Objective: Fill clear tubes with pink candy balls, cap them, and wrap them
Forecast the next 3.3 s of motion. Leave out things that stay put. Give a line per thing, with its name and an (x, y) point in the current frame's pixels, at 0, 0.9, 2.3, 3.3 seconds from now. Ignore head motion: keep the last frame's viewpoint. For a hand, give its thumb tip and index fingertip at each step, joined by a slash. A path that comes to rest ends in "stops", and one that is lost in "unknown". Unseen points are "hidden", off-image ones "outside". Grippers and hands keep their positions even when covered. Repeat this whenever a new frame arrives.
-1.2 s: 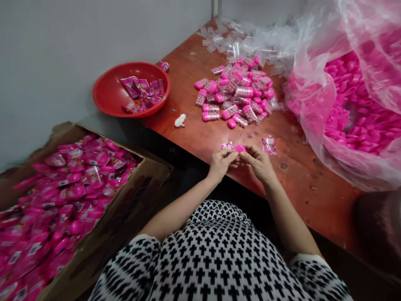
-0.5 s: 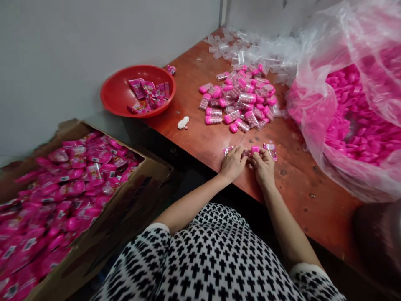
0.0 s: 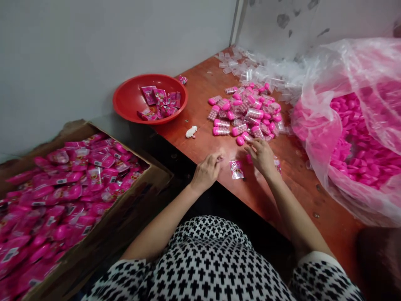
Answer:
pink tube cap: (249, 158) (249, 158) (248, 158) (231, 165)
clear tube of pink candy balls: (220, 158) (197, 152) (228, 165) (227, 166)
left hand: (220, 164)/(223, 155) (199, 155)/(200, 148) (228, 168)/(230, 163) (226, 169)/(231, 163)
right hand: (245, 147)/(243, 144) (201, 148)/(199, 146) (251, 156)/(252, 156) (232, 168)/(230, 163)

